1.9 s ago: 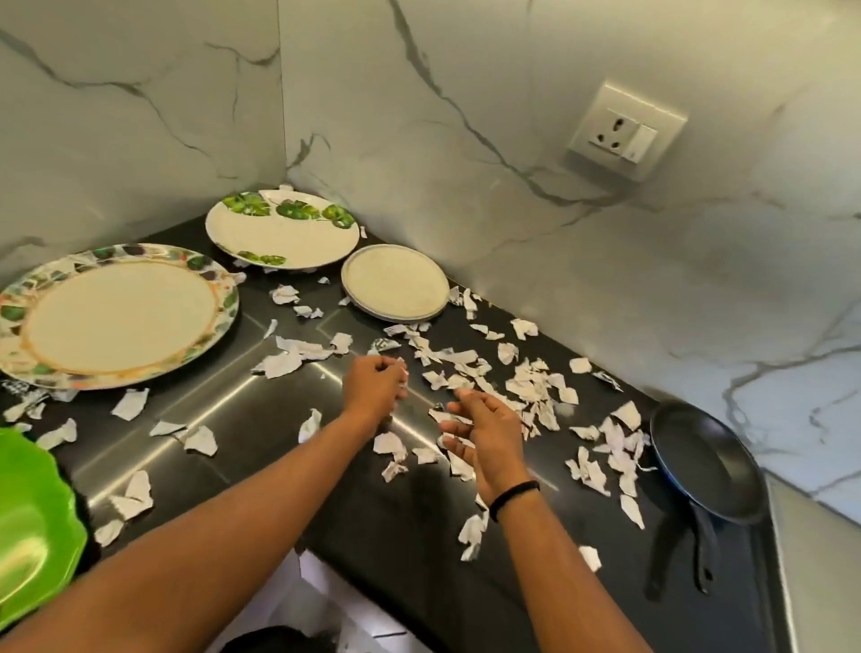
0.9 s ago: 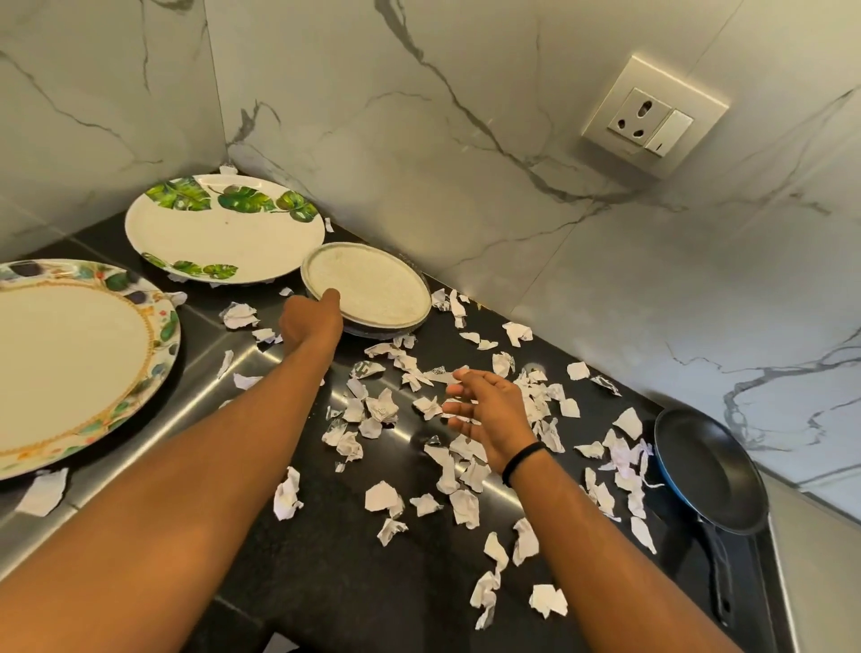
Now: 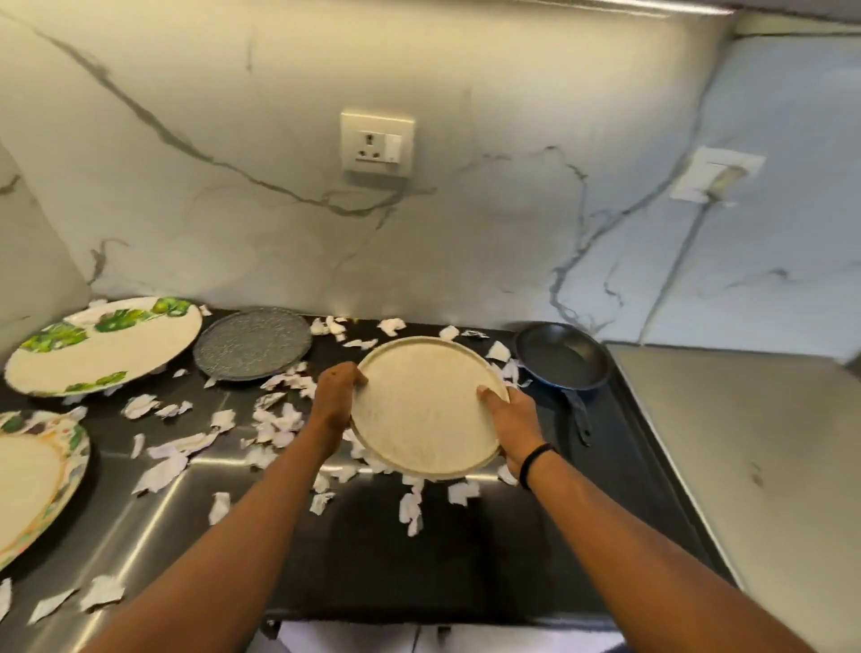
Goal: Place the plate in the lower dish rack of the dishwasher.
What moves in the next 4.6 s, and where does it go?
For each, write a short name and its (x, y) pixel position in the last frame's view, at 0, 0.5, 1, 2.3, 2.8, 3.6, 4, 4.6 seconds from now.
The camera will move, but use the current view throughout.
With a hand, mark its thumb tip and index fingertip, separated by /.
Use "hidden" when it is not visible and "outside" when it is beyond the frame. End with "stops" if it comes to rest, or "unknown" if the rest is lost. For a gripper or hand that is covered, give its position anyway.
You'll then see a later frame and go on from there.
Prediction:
small cream plate: (428, 407) (833, 617) outside outside outside outside outside outside
left hand: (362, 376)/(362, 381) (711, 506)/(714, 508) outside outside outside outside outside outside
right hand: (484, 389)/(483, 389) outside outside outside outside outside outside outside

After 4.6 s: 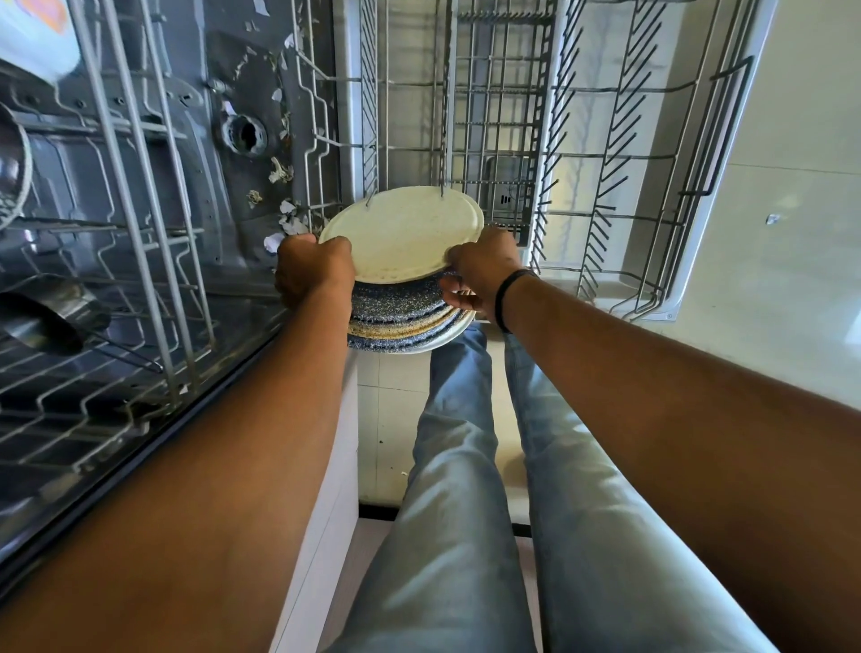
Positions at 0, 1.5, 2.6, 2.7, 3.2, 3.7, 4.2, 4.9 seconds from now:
small cream plate: (402, 234) (407, 206) stops

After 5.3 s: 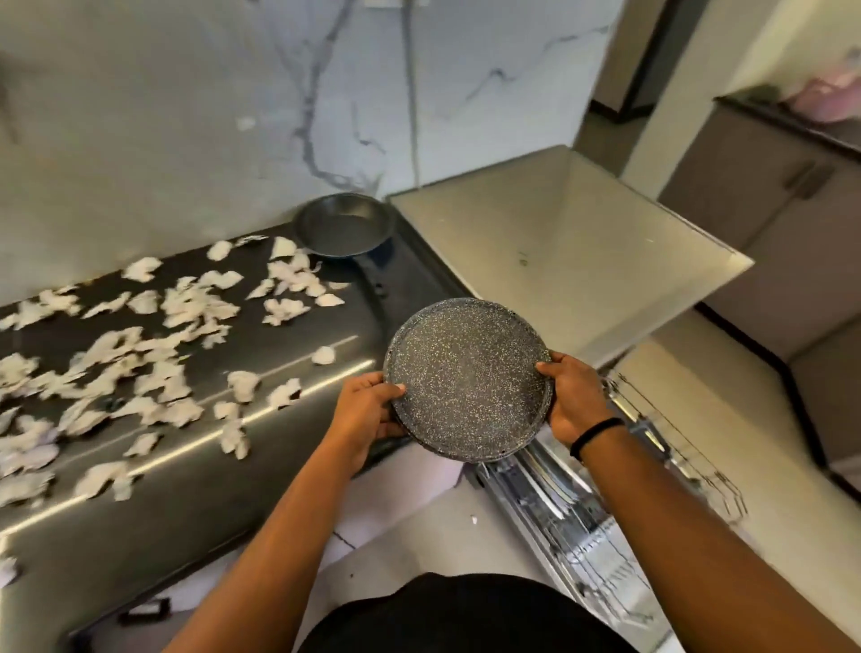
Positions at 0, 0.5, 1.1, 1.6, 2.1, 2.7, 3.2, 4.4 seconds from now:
grey speckled plate: (468, 380) (708, 444) (742, 433) (591, 468) (580, 461) (575, 461) (577, 454) (672, 414)
left hand: (401, 393)/(410, 388) (658, 404)/(639, 411) (708, 379)/(720, 389) (571, 442)/(562, 440) (565, 436)/(551, 430) (558, 437)/(543, 434) (566, 432)/(549, 436) (661, 354)/(650, 352)
right hand: (537, 372)/(526, 359) (809, 450)/(765, 446) (801, 473)/(772, 462) (621, 485)/(626, 488) (601, 474)/(607, 484) (599, 475)/(608, 483) (598, 477)/(599, 483) (723, 342)/(720, 349)

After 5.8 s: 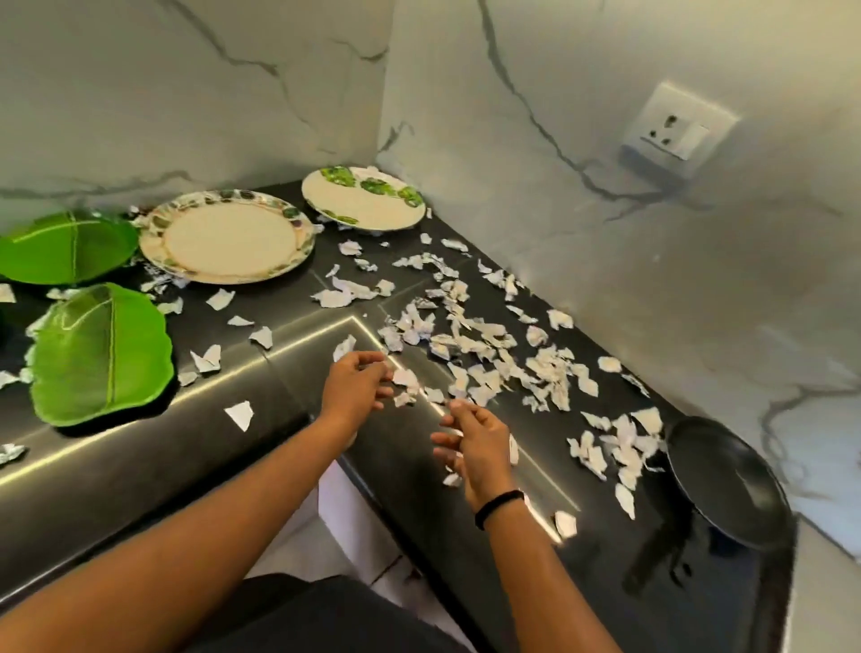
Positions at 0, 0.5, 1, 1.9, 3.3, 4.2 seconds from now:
large plate with colourful patterned rim: (226, 237) (226, 237) (220, 228) (262, 198) outside outside
left hand: (382, 366)/(384, 360) (229, 291)/(232, 293) (180, 263)/(188, 276) (194, 234)/(183, 240) outside outside
right hand: (451, 402)/(444, 405) (374, 288)/(371, 291) (319, 254)/(317, 261) (367, 193)/(363, 210) outside unknown

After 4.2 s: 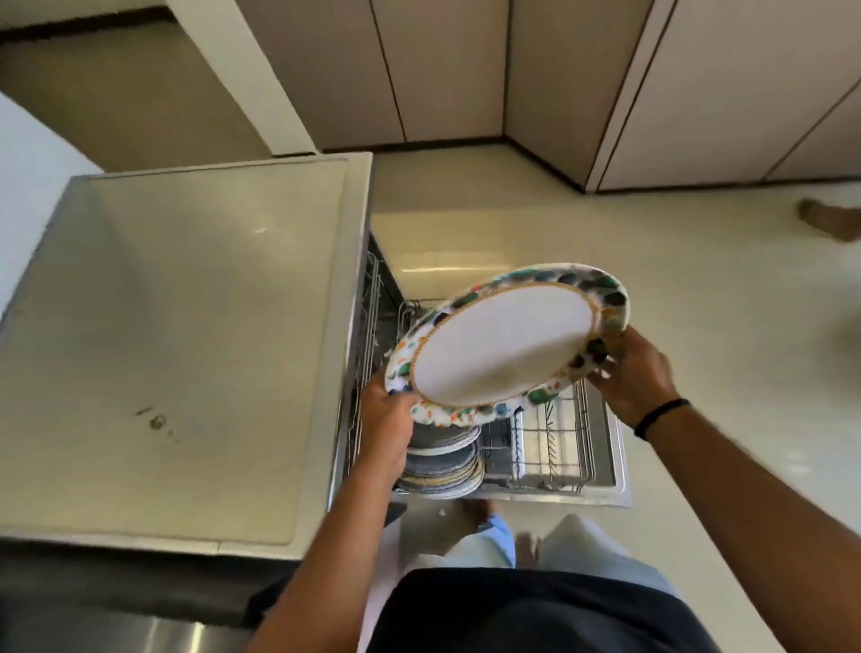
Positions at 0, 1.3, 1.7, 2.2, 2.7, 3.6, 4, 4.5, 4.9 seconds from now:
large plate with colourful patterned rim: (506, 345) (532, 327) (534, 317) (523, 314) (526, 303) (536, 306) (533, 295) (531, 312) (531, 310)
left hand: (420, 398)/(418, 365) (484, 333)/(491, 323) (492, 326)/(490, 320) (483, 323)/(486, 316) (492, 304)/(490, 299) (518, 308)/(506, 299) (499, 290)/(499, 285) (498, 317)/(501, 310) (497, 314)/(500, 311)
right hand: (605, 348)/(600, 335) (572, 327)/(576, 327) (572, 311)/(572, 312) (529, 324)/(533, 317) (556, 300)/(544, 303) (556, 307)/(555, 307) (559, 295)/(561, 299) (556, 308)/(547, 305) (556, 307)/(547, 304)

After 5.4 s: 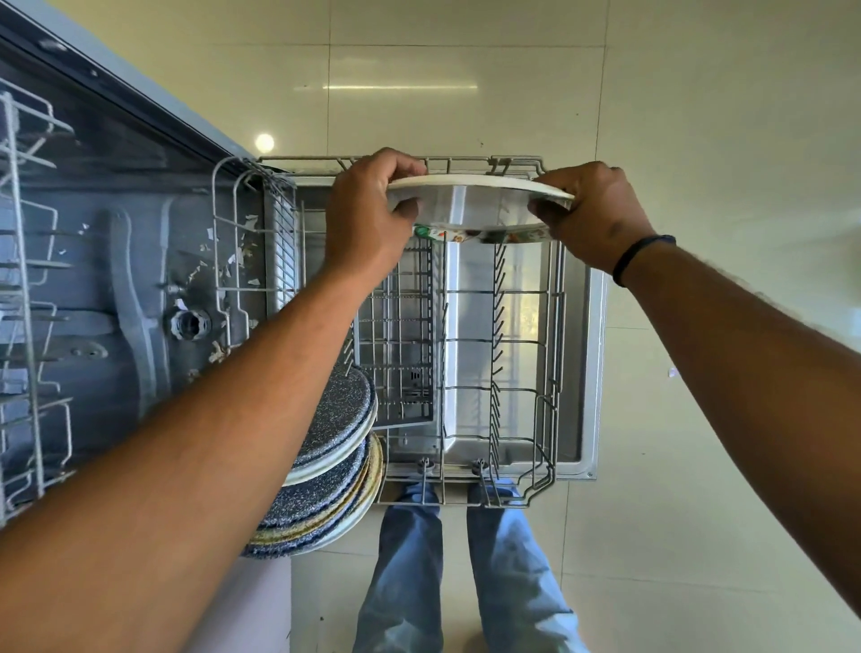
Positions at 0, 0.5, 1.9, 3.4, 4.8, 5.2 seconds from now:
large plate with colourful patterned rim: (478, 207) (468, 195) (471, 242) hidden hidden hidden
left hand: (415, 207)/(414, 175) (396, 238)/(343, 173) (411, 250)/(390, 203) unknown
right hand: (537, 203)/(537, 215) (561, 230)/(583, 154) (545, 251)/(554, 202) unknown

